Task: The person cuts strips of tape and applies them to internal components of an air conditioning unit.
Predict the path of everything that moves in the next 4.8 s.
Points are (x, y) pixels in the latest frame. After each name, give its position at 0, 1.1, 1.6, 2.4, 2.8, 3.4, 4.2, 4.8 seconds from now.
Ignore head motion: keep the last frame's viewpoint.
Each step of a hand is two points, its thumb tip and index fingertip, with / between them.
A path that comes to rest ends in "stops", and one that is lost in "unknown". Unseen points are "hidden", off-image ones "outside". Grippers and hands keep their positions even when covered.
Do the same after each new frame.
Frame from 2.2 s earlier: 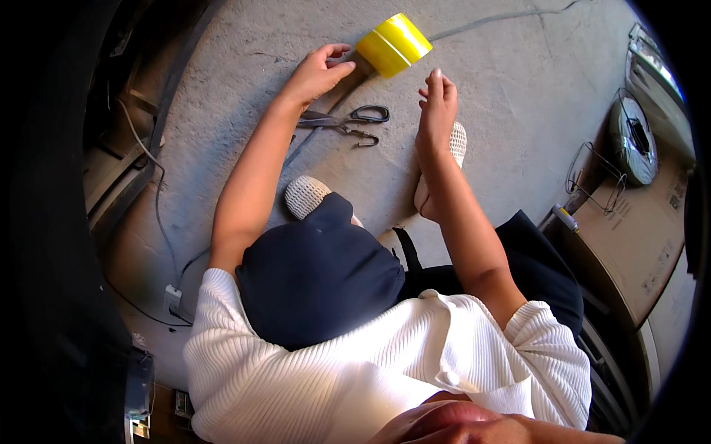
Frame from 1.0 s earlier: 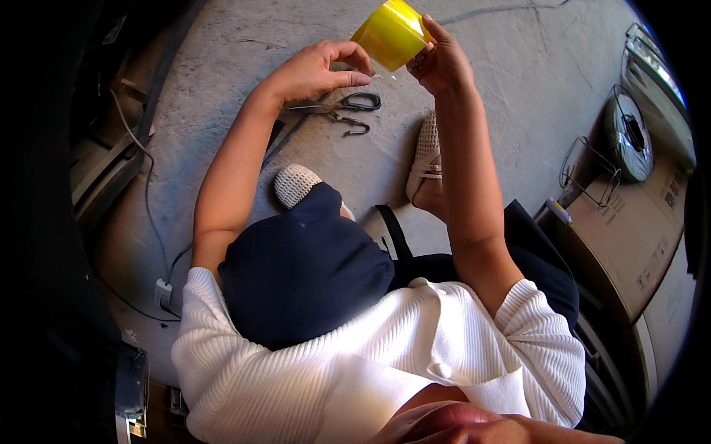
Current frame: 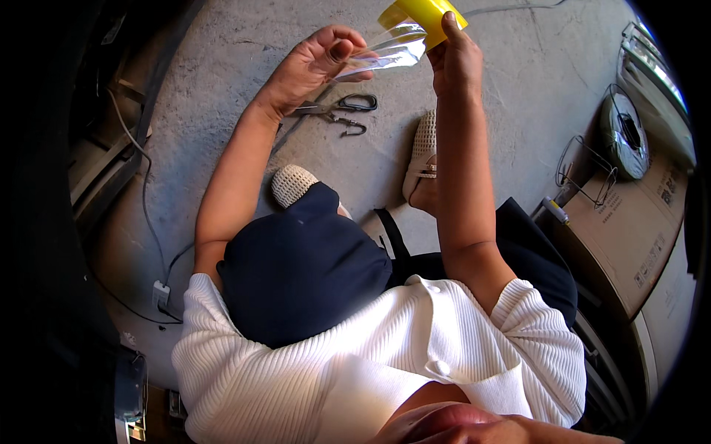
yellow roll of clear packing tape: (422, 18) (428, 27) (422, 25) (388, 20) (351, 43) stops
black-handled metal scissors: (337, 111) (337, 111) (337, 111) (337, 111) (337, 111) (340, 138) (322, 134) (301, 139)
left hand: (348, 46)/(368, 41) (338, 57)/(331, 41) (335, 75)/(321, 47) (281, 117)/(261, 91) (296, 117)/(279, 90) (289, 116)/(271, 90) (282, 118)/(262, 93) (267, 129)/(246, 105)
right hand: (451, 17)/(438, 17) (454, 29)/(442, 27) (442, 27)/(428, 27) (426, 23)/(409, 24) (409, 61)/(396, 59) (360, 143)/(359, 135) (350, 142)/(338, 162) (340, 150)/(322, 164)

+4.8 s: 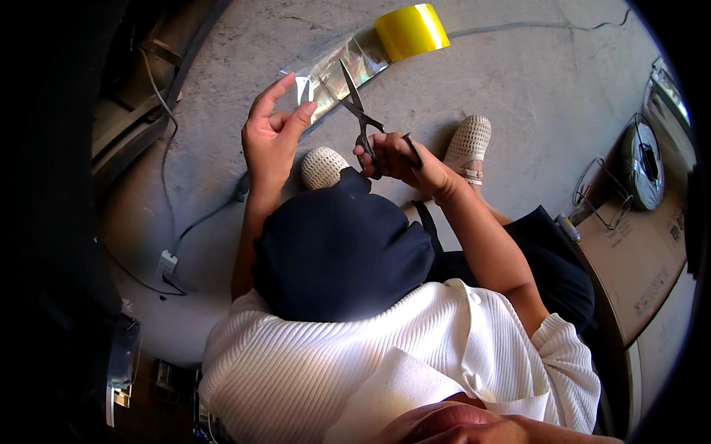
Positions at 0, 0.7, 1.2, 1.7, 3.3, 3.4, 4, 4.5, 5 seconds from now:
black-handled metal scissors: (363, 119) (376, 113) (386, 109) (381, 109) (351, 93) (349, 93) (346, 95) (337, 83) (324, 108)
strip of clear tape: hidden hidden hidden hidden hidden hidden hidden (299, 92) (257, 109)
left hand: (313, 106)/(292, 79) (320, 115)/(292, 78) (321, 110)/(289, 73) (320, 107)/(287, 71) (313, 118)/(281, 83) (312, 118)/(282, 83) (310, 120)/(281, 87) (308, 124)/(280, 90) (255, 121)/(234, 88)
right hand: (384, 138)/(363, 149) (385, 135)/(361, 151) (385, 131)/(365, 154) (384, 130)/(363, 158) (357, 100)/(340, 140) (357, 100)/(340, 140) (355, 101)/(343, 142) (351, 84)/(337, 128) (323, 117)/(343, 129)

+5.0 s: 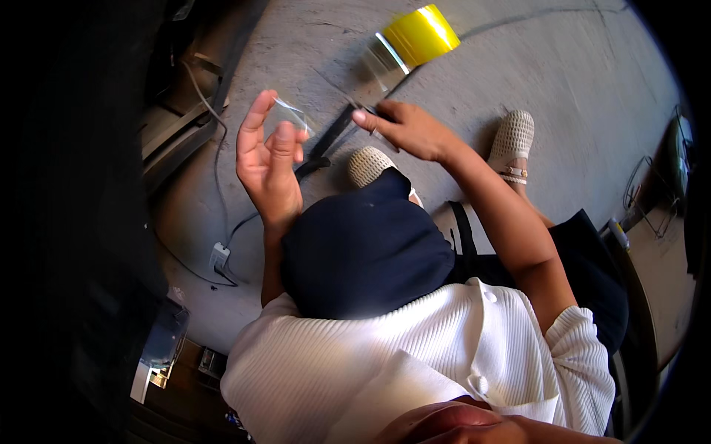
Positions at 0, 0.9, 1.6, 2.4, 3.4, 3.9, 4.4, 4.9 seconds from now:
black-handled metal scissors: (361, 109) (377, 120) stops
strip of clear tape: (291, 113) (267, 44) outside outside outside outside outside hidden
left hand: (289, 124)/(269, 95) (235, 64)/(249, 37) (211, 27)/(241, 26) outside outside outside outside outside
right hand: (360, 118)/(384, 129) (289, 42)/(284, 20) outside outside outside outside outside outside

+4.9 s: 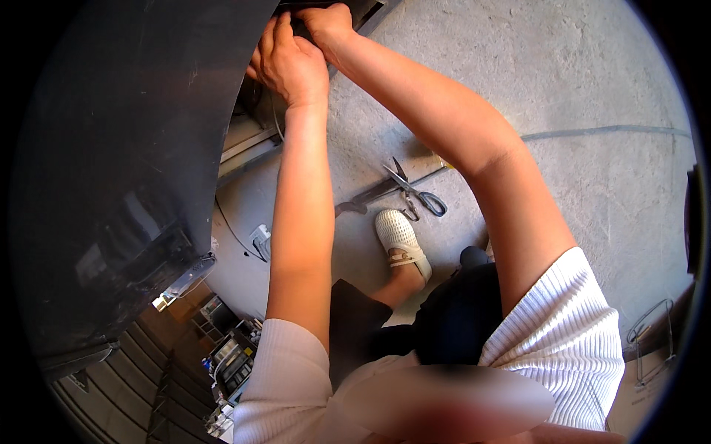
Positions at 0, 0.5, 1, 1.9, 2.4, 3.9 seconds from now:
left hand: (293, 33)/(285, 13) (297, 36)/(287, 18) (302, 32)/(291, 22) (299, 42)/(285, 23) (302, 48)/(285, 23) (297, 22)/(283, 15)
right hand: (288, 13)/(300, 16) (295, 8)/(298, 16) (304, 4)/(302, 10) (298, 11)/(307, 10) (309, 11)/(312, 24) (301, 26)/(309, 30)

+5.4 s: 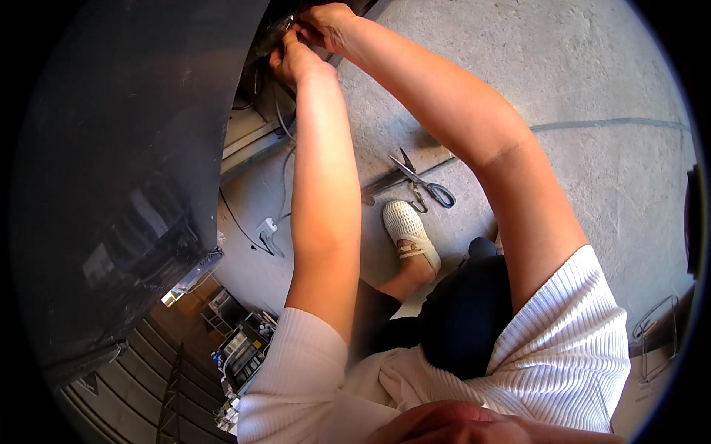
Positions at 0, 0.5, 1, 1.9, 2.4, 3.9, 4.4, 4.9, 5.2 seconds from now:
yellow roll of clear packing tape: (496, 103) (496, 103) (496, 103) (496, 103) (496, 103) (496, 103) (496, 103) (466, 131) (483, 151)
left hand: (285, 30)/(285, 34) (286, 20)/(287, 21) (280, 28)/(282, 30) (260, 29)/(270, 23) (258, 31)/(272, 21) (294, 31)/(299, 28) (415, 121)/(436, 94) (436, 125)/(449, 104) (448, 124)/(458, 112)
right hand: (290, 18)/(289, 20) (302, 12)/(295, 14) (286, 10)/(280, 17) (294, 6)/(285, 8) (291, 1)/(275, 4) (477, 39)/(469, 37) (493, 141)/(469, 93) (487, 141)/(460, 103) (510, 173)/(493, 119)

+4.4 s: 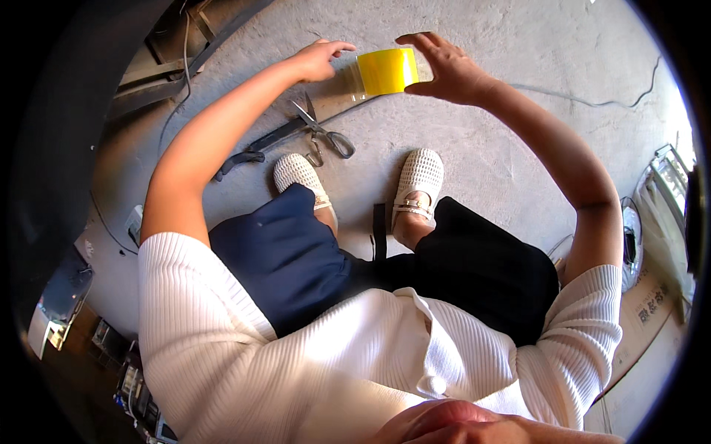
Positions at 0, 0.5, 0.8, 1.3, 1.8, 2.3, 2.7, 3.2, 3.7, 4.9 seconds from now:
yellow roll of clear packing tape: (388, 71) (387, 73) (413, 82) (432, 81) (439, 78) (447, 79) (448, 82) (441, 88) (439, 91) (443, 80)
left hand: (324, 71)/(350, 50) (343, 78)/(358, 62) (365, 69)/(373, 64) (369, 40)/(395, 69) (381, 63)/(397, 76) (365, 60)/(372, 60) (357, 51)/(351, 44) (355, 59)/(359, 47) (355, 62)/(361, 45) (334, 77)/(335, 52)
right hand: (411, 84)/(399, 39) (400, 88)/(387, 48) (430, 107)/(428, 54) (447, 123)/(462, 57) (454, 125)/(476, 58) (459, 120)/(483, 61) (457, 118)/(480, 64) (452, 123)/(468, 68) (450, 125)/(466, 70) (458, 104)/(458, 56)

